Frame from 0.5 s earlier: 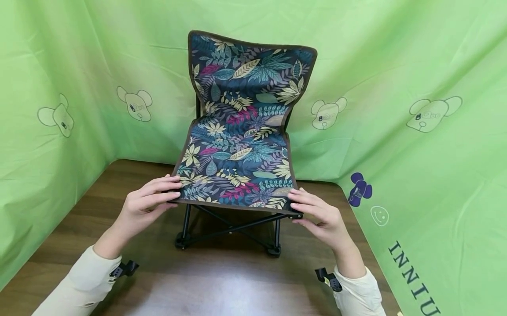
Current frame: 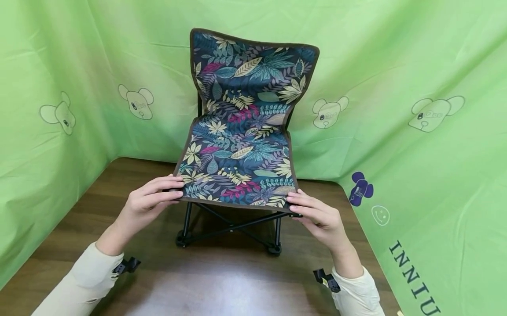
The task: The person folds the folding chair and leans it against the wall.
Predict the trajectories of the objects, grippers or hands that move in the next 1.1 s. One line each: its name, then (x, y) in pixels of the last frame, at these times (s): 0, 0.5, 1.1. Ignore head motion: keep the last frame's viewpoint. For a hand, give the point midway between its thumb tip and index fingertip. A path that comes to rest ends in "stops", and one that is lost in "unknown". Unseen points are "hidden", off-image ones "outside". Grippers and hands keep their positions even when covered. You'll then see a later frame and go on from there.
left hand: (192, 198) (196, 193) (201, 188)
right hand: (306, 212) (300, 207) (297, 200)

